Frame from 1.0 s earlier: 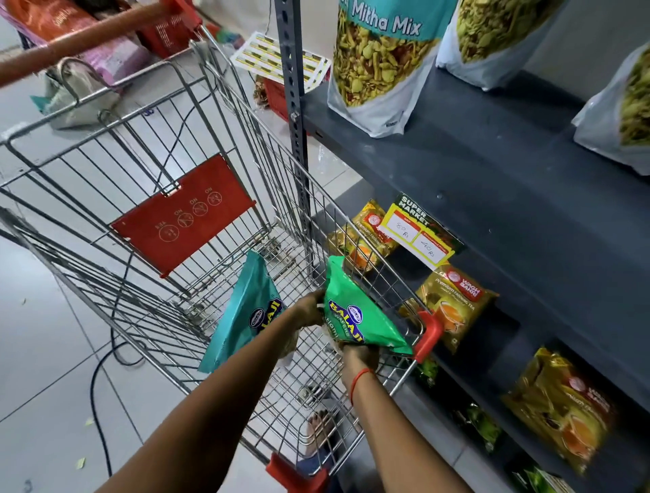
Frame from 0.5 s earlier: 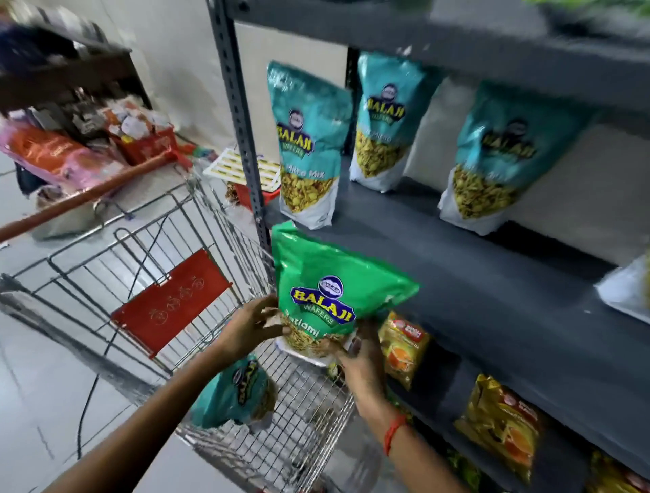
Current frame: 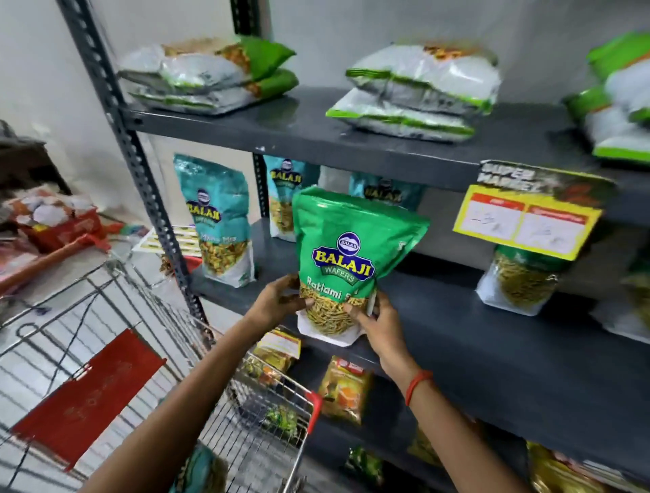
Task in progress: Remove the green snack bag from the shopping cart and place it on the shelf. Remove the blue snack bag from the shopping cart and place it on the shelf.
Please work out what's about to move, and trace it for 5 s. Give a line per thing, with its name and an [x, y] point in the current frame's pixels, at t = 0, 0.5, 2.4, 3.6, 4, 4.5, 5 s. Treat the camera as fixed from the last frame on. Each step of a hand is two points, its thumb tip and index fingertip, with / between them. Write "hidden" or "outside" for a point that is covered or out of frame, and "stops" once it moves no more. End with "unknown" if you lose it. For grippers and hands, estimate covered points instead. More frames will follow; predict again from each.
green Balaji Ratlami Sev bag: [342, 266] [521, 288] hidden [554, 306] stops
blue Balaji Mitha Mix bag: [200, 473] hidden [174, 443] [367, 240] [366, 241] [349, 254] [334, 255]
left hand: [313, 306]/[310, 286] [477, 318]/[459, 298] [196, 471]/[188, 466] [343, 269]/[343, 260] [341, 297]/[339, 268] [324, 317]/[321, 280] [437, 302]/[430, 262]
right hand: [350, 307]/[362, 290] [519, 329]/[519, 311] [205, 450]/[204, 424] [363, 272]/[377, 255] [358, 296]/[379, 268] [338, 315]/[364, 286] [459, 295]/[477, 278]

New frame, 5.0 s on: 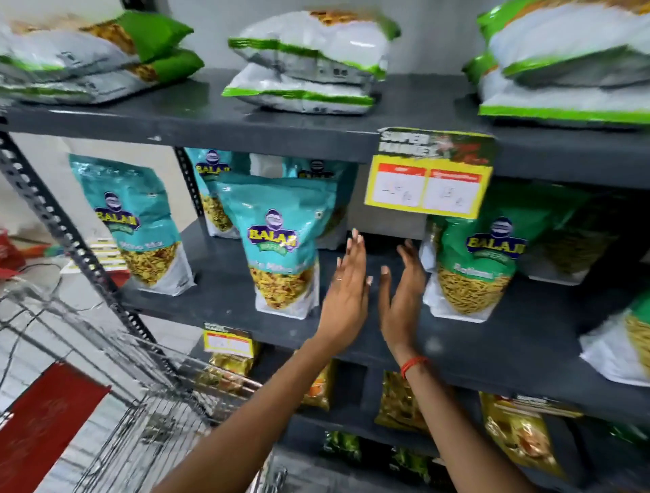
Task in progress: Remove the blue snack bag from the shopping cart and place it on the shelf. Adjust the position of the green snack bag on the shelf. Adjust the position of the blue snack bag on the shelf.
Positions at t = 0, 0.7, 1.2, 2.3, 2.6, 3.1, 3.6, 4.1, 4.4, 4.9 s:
green Balaji Ratlami Sev bag: [484, 256] [478, 266] [498, 270] [498, 270] [498, 270] [498, 277] [504, 276] [511, 286] stops
blue Balaji Mitha Mix bag: [276, 244] [276, 244] [276, 244] [276, 244] [276, 244] [276, 244] [276, 244] [276, 244] [286, 244] [294, 240]
left hand: [374, 277]/[362, 239] [454, 329]/[436, 298] [504, 317]/[474, 268] [621, 360]/[599, 306] [494, 334]/[447, 275] [474, 346]/[448, 304] [487, 339]/[440, 280] [344, 265]/[298, 233] [285, 299]/[258, 271] [282, 291]/[249, 261]
right hand: [393, 267]/[408, 248] [476, 328]/[497, 302] [553, 303]/[573, 286] outside [508, 341]/[540, 305] [489, 348]/[508, 318] [501, 332]/[543, 308] [358, 266]/[384, 242] [288, 303]/[311, 271] [288, 286]/[327, 257]

